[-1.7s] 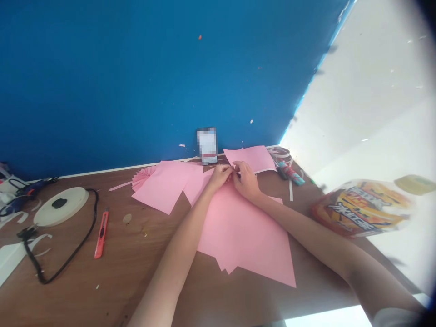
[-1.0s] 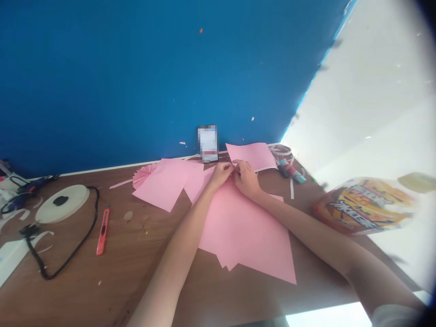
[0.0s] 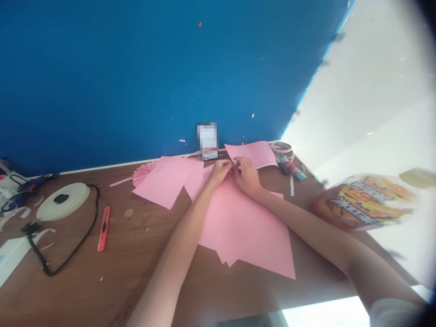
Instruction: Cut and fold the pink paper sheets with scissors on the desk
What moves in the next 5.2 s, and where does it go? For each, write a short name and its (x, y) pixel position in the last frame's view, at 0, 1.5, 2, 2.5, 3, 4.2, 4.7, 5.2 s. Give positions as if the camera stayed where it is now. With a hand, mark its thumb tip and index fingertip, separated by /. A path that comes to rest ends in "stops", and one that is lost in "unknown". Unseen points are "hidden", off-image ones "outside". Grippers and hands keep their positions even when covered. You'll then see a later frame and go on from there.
left hand: (233, 164)/(231, 171) (236, 162)/(231, 171) (233, 162)/(232, 171) (236, 162)/(232, 171) (233, 164)/(230, 170) (233, 163)/(233, 165) (233, 169)/(239, 158) (233, 168)/(234, 167)

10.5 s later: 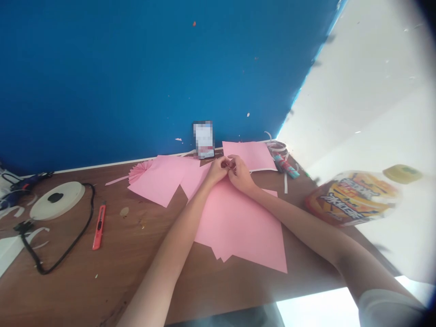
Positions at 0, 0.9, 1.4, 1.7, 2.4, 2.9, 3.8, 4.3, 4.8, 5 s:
left hand: (228, 169)/(230, 167) (230, 167)/(231, 163) (230, 167)/(230, 163) (230, 168)/(232, 164) (228, 162)/(231, 159) stops

